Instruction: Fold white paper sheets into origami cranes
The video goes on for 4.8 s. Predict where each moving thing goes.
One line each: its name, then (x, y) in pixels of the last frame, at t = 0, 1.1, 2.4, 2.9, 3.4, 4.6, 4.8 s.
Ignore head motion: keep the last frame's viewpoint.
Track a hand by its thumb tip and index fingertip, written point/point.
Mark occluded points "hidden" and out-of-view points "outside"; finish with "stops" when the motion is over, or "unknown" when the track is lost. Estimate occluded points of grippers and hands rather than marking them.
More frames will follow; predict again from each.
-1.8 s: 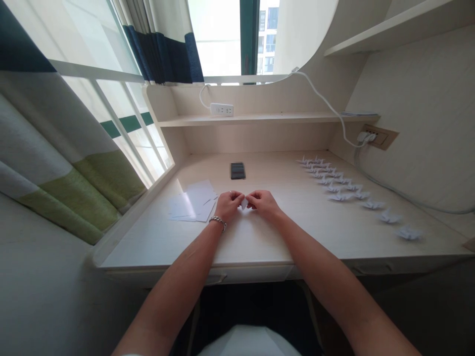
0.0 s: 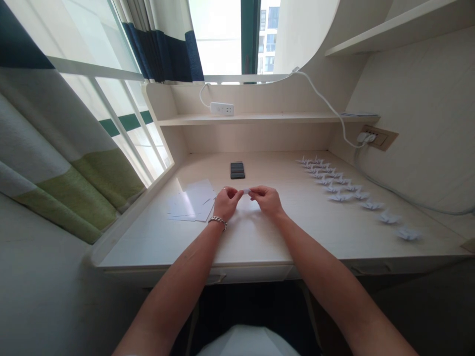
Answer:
right hand: (249, 192)/(248, 191) (245, 194)/(245, 193) (248, 192)/(252, 191) (247, 193)/(251, 190) (246, 192)/(249, 187) (240, 200)/(246, 206) (241, 199)/(245, 203)

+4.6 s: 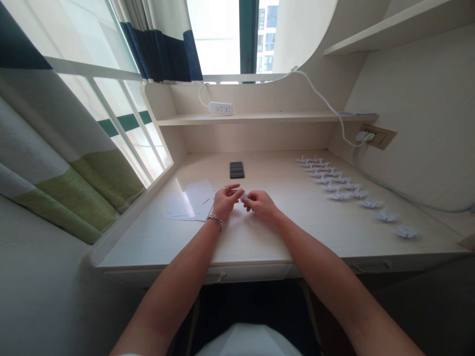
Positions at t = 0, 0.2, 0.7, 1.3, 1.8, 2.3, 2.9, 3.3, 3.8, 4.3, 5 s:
left hand: (245, 191)/(240, 188) (246, 193)/(244, 197) (244, 190)/(244, 195) (248, 194)/(248, 196) (247, 194)/(245, 192) (248, 196)/(244, 194) (248, 197)/(243, 195) (247, 197)/(242, 193) (246, 196)/(241, 191) stops
right hand: (240, 199)/(246, 206) (241, 198)/(244, 202) (244, 195)/(245, 195) (245, 196)/(246, 195) (245, 196)/(250, 191) (248, 199)/(248, 198) (249, 198)/(247, 202) (247, 197)/(246, 200) stops

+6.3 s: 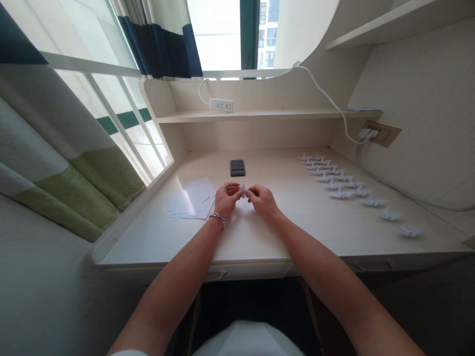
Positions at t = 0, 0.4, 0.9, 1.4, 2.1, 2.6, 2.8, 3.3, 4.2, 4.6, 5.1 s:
left hand: (246, 190)/(238, 186) (246, 191)/(238, 186) (246, 191)/(238, 186) (247, 191)/(240, 187) (249, 192)/(244, 195) (248, 188)/(244, 190) (247, 188)/(245, 190) (243, 191)/(239, 188) (245, 195)/(245, 198) stops

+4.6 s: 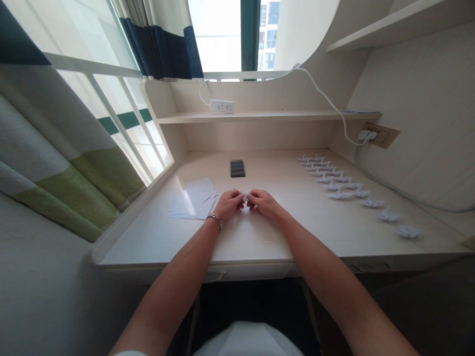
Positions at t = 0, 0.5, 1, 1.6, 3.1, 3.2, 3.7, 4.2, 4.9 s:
white origami paper crane: (245, 199) (247, 195) (247, 190) (248, 193) (250, 189) stops
left hand: (246, 195)/(244, 201) (247, 191)/(243, 200) (244, 186)/(242, 192) (248, 190)/(244, 198) (245, 187)/(243, 194) (246, 187)/(243, 194) (248, 188)/(245, 196) (237, 183)/(234, 191) (240, 184)/(240, 192)
right hand: (246, 196)/(249, 203) (247, 192)/(250, 199) (252, 187)/(253, 193) (250, 190)/(251, 196) (257, 181)/(260, 193) (257, 180)/(260, 193) (251, 185)/(255, 194) (257, 182)/(261, 190) (254, 184)/(258, 192)

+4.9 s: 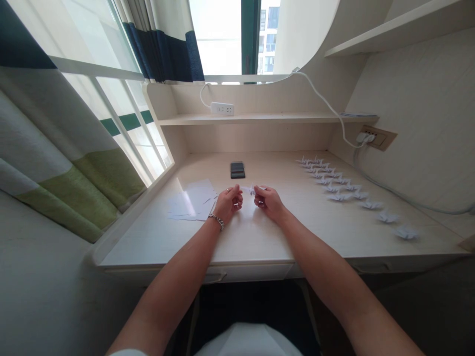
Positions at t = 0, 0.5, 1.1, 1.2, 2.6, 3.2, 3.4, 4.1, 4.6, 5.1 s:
white origami paper crane: (249, 190) (249, 192) (249, 191) (249, 191) (252, 187) (250, 188) (249, 188) (249, 189) (256, 187) (271, 188)
right hand: (254, 186)/(258, 194) (251, 188)/(255, 195) (255, 184)/(257, 193) (257, 182)/(260, 192) (254, 188)/(256, 193) (252, 189)/(254, 194) (253, 189)/(255, 194) (250, 192)/(251, 195) (257, 189)/(257, 193) (272, 190)/(271, 193)

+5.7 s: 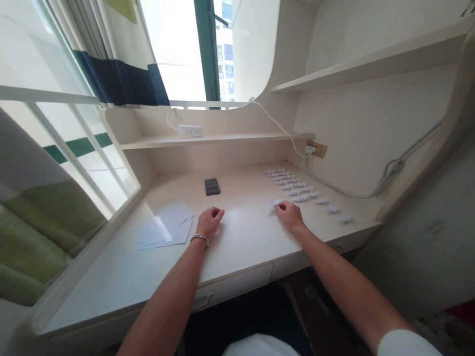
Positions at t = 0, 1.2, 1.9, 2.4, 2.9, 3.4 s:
white origami paper crane: (277, 204) (313, 204) stops
right hand: (277, 206)/(276, 208) (308, 203)/(307, 204) (308, 203)/(308, 205) (308, 204)/(308, 205) (308, 205)/(308, 204) (308, 205)/(312, 204)

